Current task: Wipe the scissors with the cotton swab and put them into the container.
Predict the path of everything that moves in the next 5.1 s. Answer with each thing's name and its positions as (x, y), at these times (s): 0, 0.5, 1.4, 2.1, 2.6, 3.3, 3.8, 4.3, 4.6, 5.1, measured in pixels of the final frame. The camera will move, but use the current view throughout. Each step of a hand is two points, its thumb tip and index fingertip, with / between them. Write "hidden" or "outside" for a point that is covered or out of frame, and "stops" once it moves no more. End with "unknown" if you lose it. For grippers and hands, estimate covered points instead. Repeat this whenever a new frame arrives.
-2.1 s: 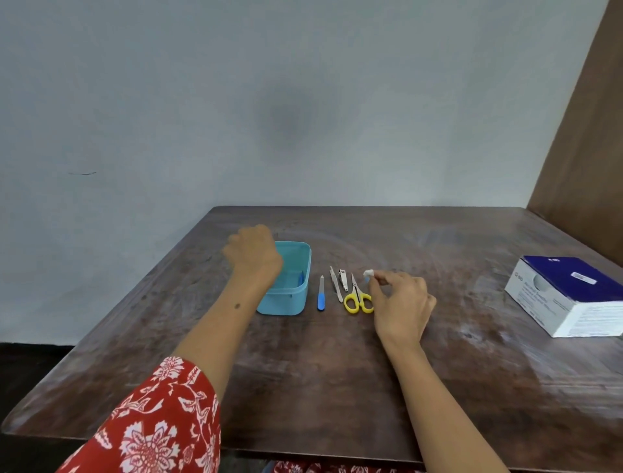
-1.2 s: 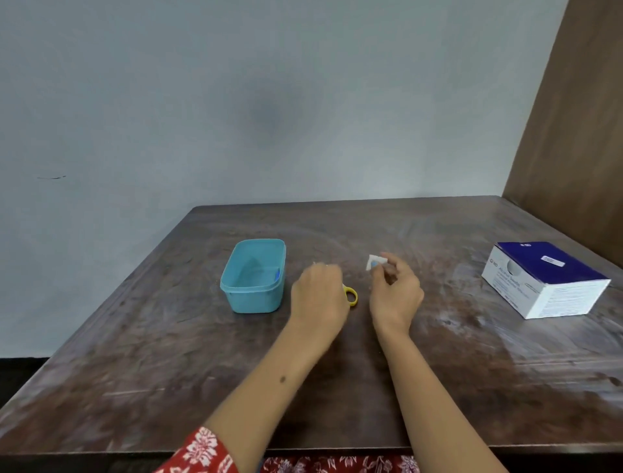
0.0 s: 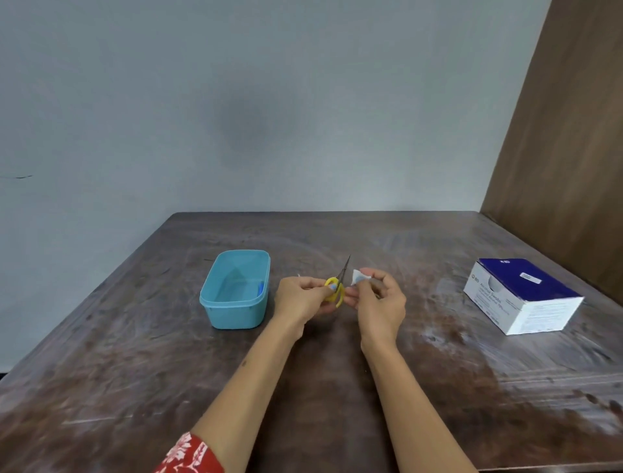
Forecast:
small yellow-handled scissors: (338, 285) (331, 273) (321, 273) (322, 278) (324, 280) (324, 286) (332, 294) (329, 290) (335, 299) (329, 290)
small white cotton swab pad: (359, 277) (346, 263) (328, 266) (324, 265) (327, 264) (326, 264) (336, 259) (332, 262) (340, 259) (330, 264)
left hand: (334, 288)/(333, 287) (325, 280)/(324, 277) (323, 285)/(324, 277) (326, 288)/(328, 280) (328, 291)/(330, 283) (326, 294)/(329, 282) (334, 303)/(338, 291) (330, 299)/(333, 288) (336, 308)/(338, 298) (327, 300)/(330, 291)
right hand: (363, 286)/(360, 275) (345, 262)/(348, 258) (336, 272)/(337, 246) (328, 268)/(346, 247) (330, 262)/(357, 241) (330, 266)/(358, 240) (340, 259)/(372, 239) (336, 262)/(369, 238) (345, 259)/(384, 239) (333, 263)/(364, 247)

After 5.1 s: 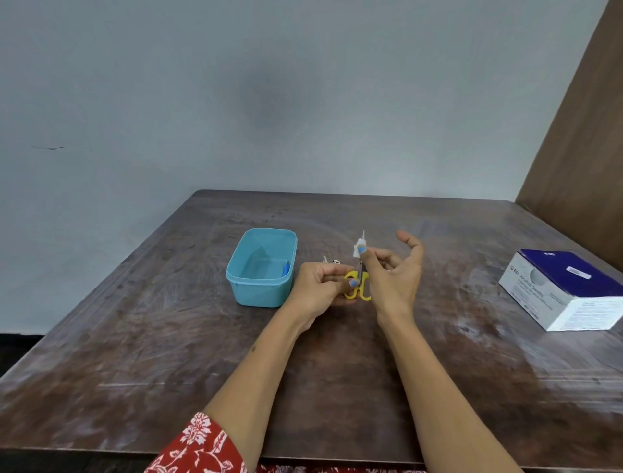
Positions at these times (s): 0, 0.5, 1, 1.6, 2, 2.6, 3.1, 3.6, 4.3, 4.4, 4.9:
small yellow-handled scissors: (359, 273) (364, 280) (342, 258) (344, 254) (351, 249) (348, 248) (341, 244) (339, 241) (341, 248) (341, 247) (345, 253)
small white cotton swab pad: (360, 247) (364, 245) (352, 256) (353, 256) (360, 251) (357, 250) (352, 253) (353, 252) (347, 248) (349, 246) (353, 247)
left hand: (356, 283)/(358, 274) (357, 289)/(360, 279) (339, 268)/(339, 256) (340, 262)/(345, 248) (330, 247)/(301, 230) (344, 257)/(351, 248) (334, 254)/(339, 243) (332, 252)/(333, 242) (337, 257)/(338, 246) (338, 255)/(340, 245) (339, 258)/(348, 249)
right hand: (364, 246)/(397, 231) (366, 247)/(401, 229) (356, 260)/(365, 243) (357, 261)/(351, 250) (367, 255)/(362, 246) (362, 256)/(359, 245) (354, 259)/(352, 249) (351, 257)/(352, 250) (348, 257)/(346, 248) (349, 259)/(346, 249) (353, 260)/(349, 251)

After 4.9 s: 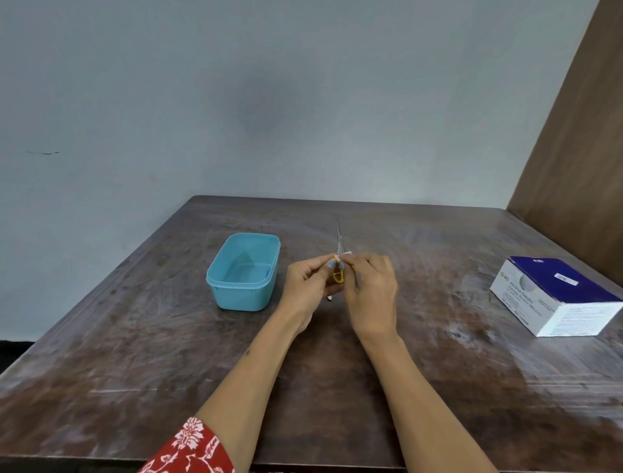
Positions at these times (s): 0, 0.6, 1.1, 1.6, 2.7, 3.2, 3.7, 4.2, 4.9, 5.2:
small yellow-handled scissors: (339, 259) (343, 253) (339, 253) (336, 252) (342, 255) (338, 259) (341, 266) (342, 265) (358, 268) (359, 270)
small white cotton swab pad: (347, 254) hidden hidden hidden (361, 258) (346, 253) (343, 256) (347, 254) (360, 252) (361, 251)
left hand: (333, 264)/(342, 255) (331, 262)/(344, 256) (331, 265)/(340, 260) (328, 262)/(337, 257) (329, 263)/(334, 254) (342, 260)/(339, 253) (330, 259)/(351, 258) (338, 265)/(352, 258) (351, 276)/(358, 264) (351, 274)/(360, 268)
right hand: (347, 266)/(343, 258) (342, 269)/(335, 260) (337, 273)/(336, 270) (335, 276)/(334, 272) (368, 260)/(365, 258) (351, 259)/(348, 254) (350, 259)/(348, 250) (351, 263)/(348, 255) (368, 254)/(372, 246) (369, 251)/(369, 245)

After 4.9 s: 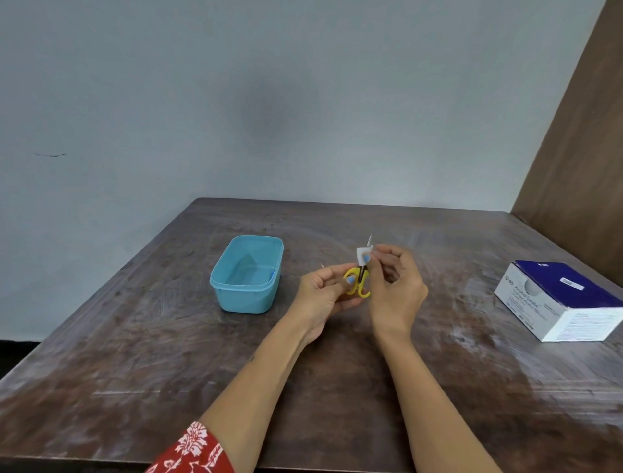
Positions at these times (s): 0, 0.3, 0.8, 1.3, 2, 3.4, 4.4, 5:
small yellow-handled scissors: (361, 271) (362, 273) (361, 275) (364, 284) (365, 285) (358, 278) (355, 276) (342, 263)
small white cotton swab pad: (363, 255) (364, 254) (363, 253) (367, 249) (371, 248) (360, 256) (366, 253) (352, 262)
left hand: (354, 279)/(361, 268) (354, 277)/(363, 271) (356, 280)/(364, 275) (357, 286)/(363, 282) (357, 288)/(363, 284) (352, 283)/(356, 278) (347, 280)/(353, 277) (334, 269)/(340, 264)
right hand: (372, 258)/(376, 250) (372, 254)/(373, 248) (363, 254)/(366, 246) (368, 253)/(373, 245) (370, 254)/(376, 246) (359, 261)/(364, 252) (368, 256)/(369, 246) (360, 270)/(354, 258)

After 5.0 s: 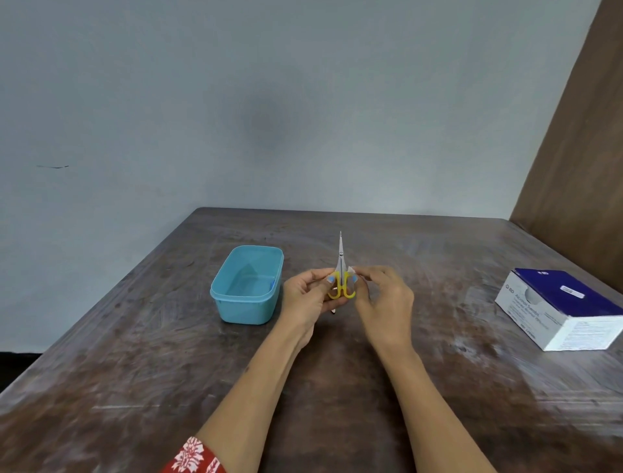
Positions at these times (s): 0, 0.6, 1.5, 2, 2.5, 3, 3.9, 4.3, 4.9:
small white cotton swab pad: (351, 271) (352, 275) (344, 288) (346, 283) (348, 278) (351, 273) hidden hidden hidden
left hand: (334, 279)/(340, 274) (334, 278)/(338, 272) (329, 272)/(333, 263) (335, 281)/(344, 269) (334, 281)/(341, 269) (343, 288)/(354, 276) (338, 283)/(346, 275) (338, 283)/(345, 273) (333, 278)/(339, 269)
right hand: (360, 279)/(353, 267) (355, 277)/(352, 270) (344, 286)/(345, 287) (350, 285)/(346, 279) (344, 293)/(342, 289) (354, 279)/(355, 276) (355, 279)/(354, 280) (352, 280)/(351, 279) (348, 284)/(347, 286)

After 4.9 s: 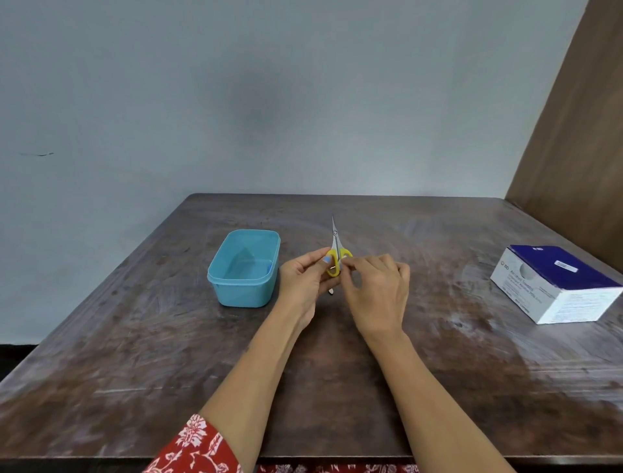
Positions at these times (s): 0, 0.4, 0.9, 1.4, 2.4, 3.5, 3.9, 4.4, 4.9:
small yellow-handled scissors: (337, 250) (336, 247) (341, 249) (336, 264) (342, 251) (351, 252) (346, 251) (339, 241) (248, 252)
small white cotton swab pad: hidden hidden (357, 249) (338, 254) hidden (357, 248) (352, 251) (353, 260) (354, 269)
left hand: (330, 260)/(336, 250) (329, 257)/(331, 248) (333, 258)/(333, 245) (332, 253)/(354, 254) (338, 257)/(348, 248) (346, 267)/(355, 252) (341, 265)/(350, 251) (335, 255)/(340, 245) (226, 252)/(238, 253)
right hand: (345, 265)/(345, 267) (340, 275)/(344, 280) (363, 253)/(360, 252) (346, 263)/(338, 256) (351, 260)/(349, 260) (367, 258)/(361, 253) (355, 257)/(353, 259) (359, 276)/(360, 281) (356, 277)/(355, 277)

